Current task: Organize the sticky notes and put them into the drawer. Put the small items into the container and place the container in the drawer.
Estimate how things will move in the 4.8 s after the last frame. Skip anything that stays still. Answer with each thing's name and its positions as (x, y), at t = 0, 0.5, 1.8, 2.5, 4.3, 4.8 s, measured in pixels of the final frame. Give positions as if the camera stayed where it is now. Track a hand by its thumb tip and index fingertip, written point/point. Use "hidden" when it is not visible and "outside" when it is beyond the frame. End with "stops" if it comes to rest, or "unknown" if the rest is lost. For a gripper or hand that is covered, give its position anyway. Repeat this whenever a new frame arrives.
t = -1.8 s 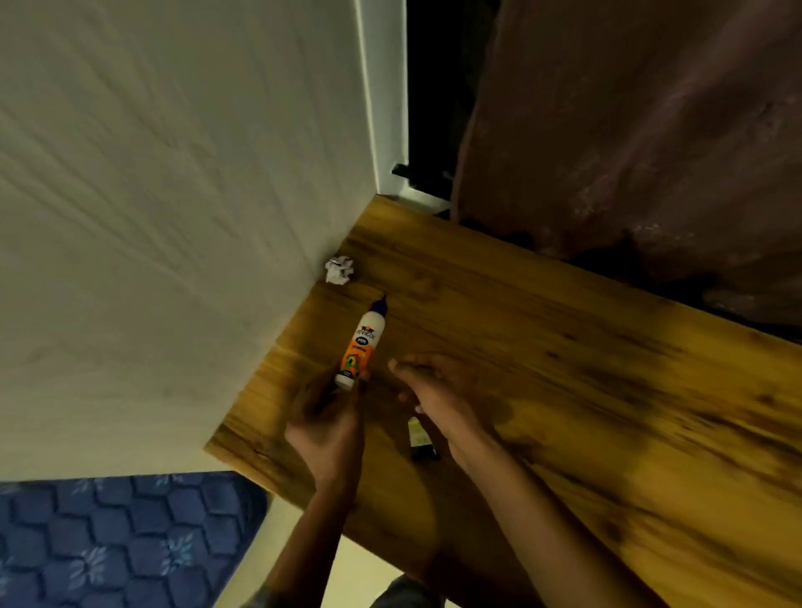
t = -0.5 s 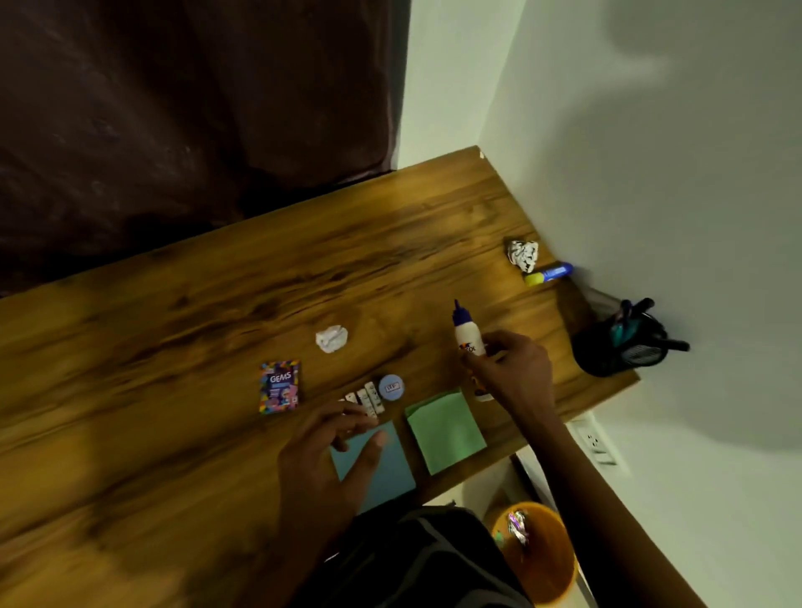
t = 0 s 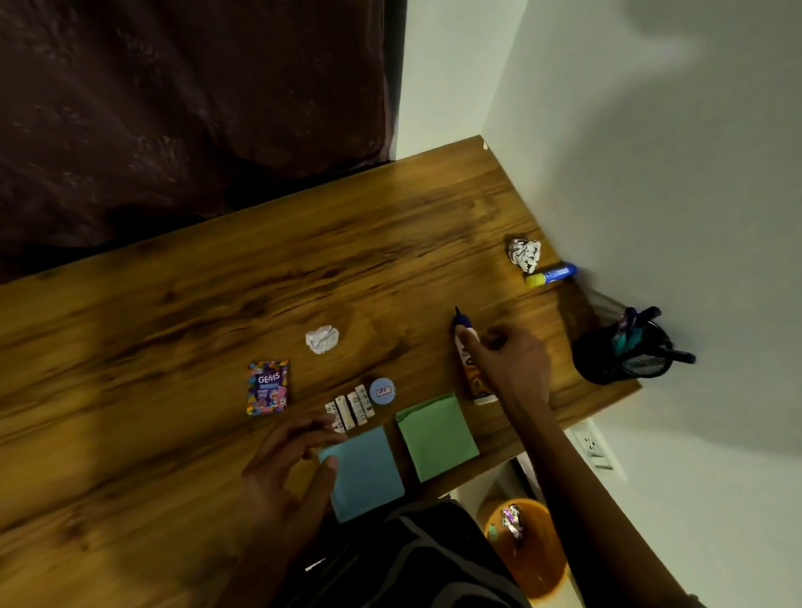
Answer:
right hand: (468, 324)/(489, 334) (547, 274)/(551, 271) (509, 356)/(513, 353) outside (486, 435)/(469, 443) (486, 435)/(463, 439)

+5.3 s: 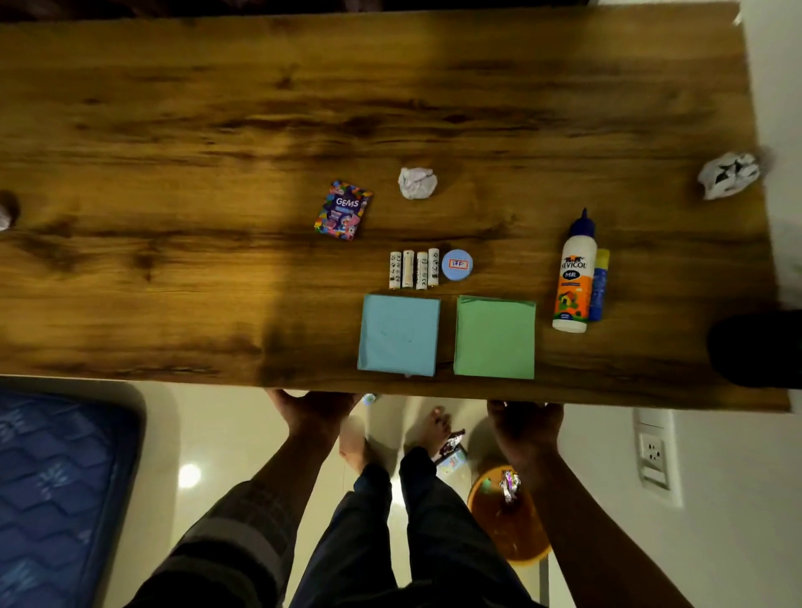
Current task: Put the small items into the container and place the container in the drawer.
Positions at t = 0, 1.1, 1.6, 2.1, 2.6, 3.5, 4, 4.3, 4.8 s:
wooden desk drawer: hidden hidden (473, 387) (461, 377) (462, 416) (484, 466) stops
left hand: (279, 356)/(332, 355) (285, 349)/(327, 347) (264, 378)/(326, 367) (265, 379)/(331, 368) (257, 445)/(329, 413) (249, 526)/(307, 510) (219, 576)/(247, 571) (251, 516)/(256, 528) (254, 503)/(264, 498)
right hand: (543, 378)/(517, 364) (541, 375)/(512, 363) (573, 391)/(520, 367) (557, 389)/(514, 363) (555, 452)/(506, 423) (532, 559)/(509, 538) (372, 593)/(377, 576) (343, 507)/(359, 518) (351, 481)/(357, 481)

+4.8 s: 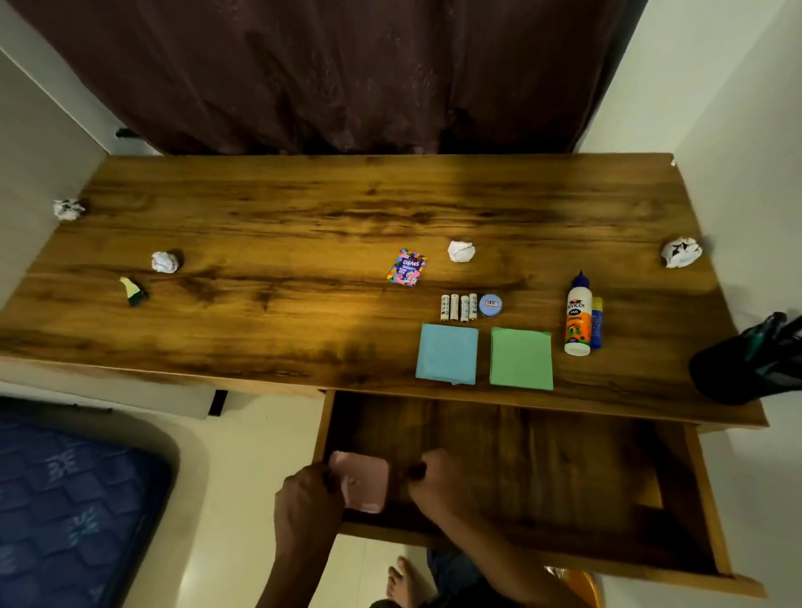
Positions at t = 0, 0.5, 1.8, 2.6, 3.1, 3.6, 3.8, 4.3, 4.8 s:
wooden desk drawer: (526, 483) (526, 483) (526, 483) (526, 483) (505, 454) (506, 422) (506, 415) (512, 414) hidden
pink container lid: (358, 480) (363, 478) (364, 344) stops
clear plastic container: (358, 484) (363, 482) (367, 360) stops
left hand: (326, 484)/(333, 483) (347, 475)/(333, 465) (330, 336)/(321, 346) (283, 505)/(348, 524) (265, 453)/(355, 451) (277, 396)/(358, 406) (283, 380)/(364, 391) (283, 369)/(364, 382) (309, 365)/(358, 391)
right hand: (404, 475)/(410, 476) (386, 479)/(399, 490) (392, 342)/(401, 350) (643, 579)/(555, 594) (641, 491)/(555, 497) (629, 411)/(553, 431) (632, 391)/(550, 407) (641, 383)/(552, 383) (564, 396)/(572, 392)

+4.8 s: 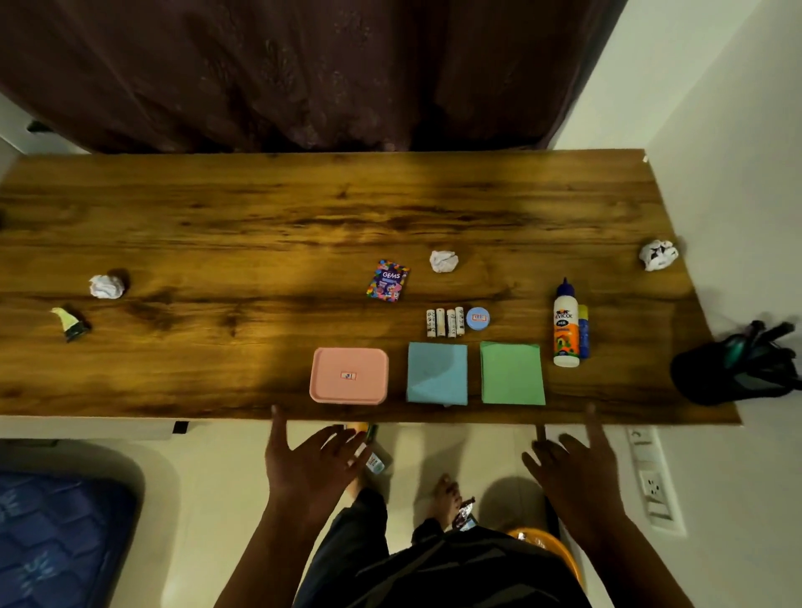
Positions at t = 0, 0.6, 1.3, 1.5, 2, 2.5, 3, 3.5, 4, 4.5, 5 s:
pink container lid: (350, 375) (338, 373) (341, 371) (346, 334) (320, 298) (330, 310) stops
clear plastic container: (350, 381) (345, 383) (342, 380) (352, 380) (357, 376) (361, 378) (367, 375) (372, 373) (372, 373) (362, 376) (374, 372)
white battery: (441, 322) (441, 322) (441, 322) (441, 322) (441, 322) (441, 322) (441, 322) (439, 321) (416, 310) hidden hidden
left hand: (291, 403)/(345, 420) (335, 413)/(300, 335) (339, 402)/(292, 312) (337, 393)/(292, 312) (338, 392)/(295, 315) (340, 395)/(324, 342) (348, 393)/(337, 341) (353, 392)/(343, 342) stops
right hand: (561, 416)/(565, 407) (315, 404)/(321, 325) (324, 387)/(313, 304) (323, 357)/(320, 268) (314, 320)/(301, 256) (311, 321)/(312, 274) (430, 332)/(432, 296) (425, 337)/(421, 297) (386, 323)/(399, 281) (328, 364)/(333, 325) (421, 327)/(422, 301)

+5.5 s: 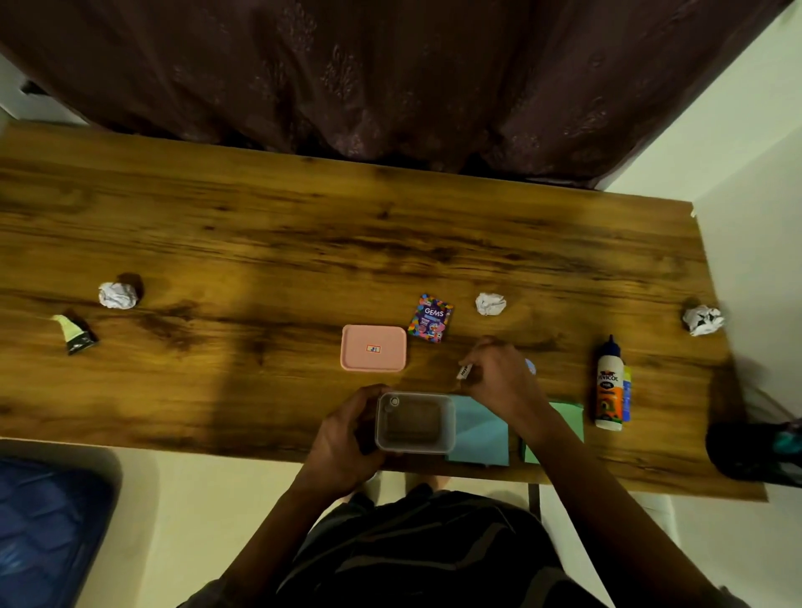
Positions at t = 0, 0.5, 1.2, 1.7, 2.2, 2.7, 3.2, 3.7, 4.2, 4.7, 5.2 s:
white battery: (465, 371) (409, 422) stops
pair of white batteries: (498, 370) (498, 370) (498, 370) (498, 370) (495, 373) (489, 374) (489, 373) (490, 374) (426, 406) (408, 407) (410, 408)
left hand: (397, 444)/(388, 389) (400, 445)/(388, 390) (399, 443)/(389, 389) (400, 443)/(389, 389) (400, 442)/(386, 388) (400, 444)/(388, 389) (399, 445)/(388, 388) (399, 443)/(388, 388) (411, 449)/(388, 395) (423, 454)/(384, 407) (416, 448)/(384, 400)
right hand: (460, 388)/(461, 363) (403, 441)/(412, 405) (525, 364)/(526, 355) (500, 388)/(489, 350) (490, 388)/(483, 351) (482, 391)/(484, 363) (483, 385)/(480, 358) (484, 386)/(478, 357) (414, 420)/(416, 391) (394, 407)/(406, 388) (476, 378)/(481, 377)

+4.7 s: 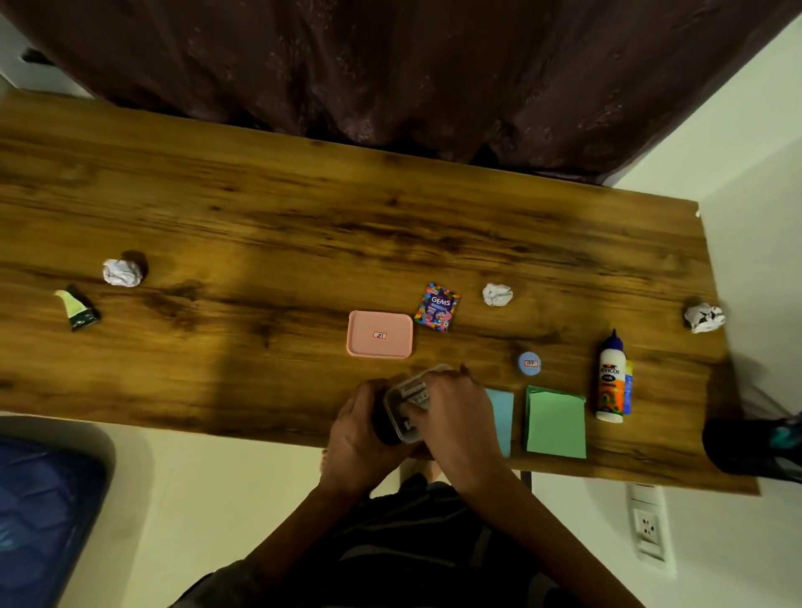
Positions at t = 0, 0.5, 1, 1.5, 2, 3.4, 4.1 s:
pink container lid: (380, 335) (380, 335) (380, 335) (380, 335) (380, 335) (412, 354) (424, 413)
clear plastic container: (416, 404) (426, 404) (427, 405) (426, 405) (416, 407) (419, 416) (421, 423)
small round blue jar: (529, 364) (529, 364) (529, 364) (471, 376) (416, 403) (415, 414) hidden
left hand: (430, 439)/(391, 393) (423, 433)/(391, 386) (422, 433)/(392, 382) (422, 433)/(393, 382) (422, 435)/(393, 386) (411, 430)/(394, 381) (417, 439)/(396, 384)
right hand: (402, 392)/(414, 374) (485, 366)/(490, 365) (520, 373)/(533, 365) (460, 389)/(468, 362) (402, 415)/(410, 390) (409, 389)/(407, 291) (422, 447)/(406, 356)

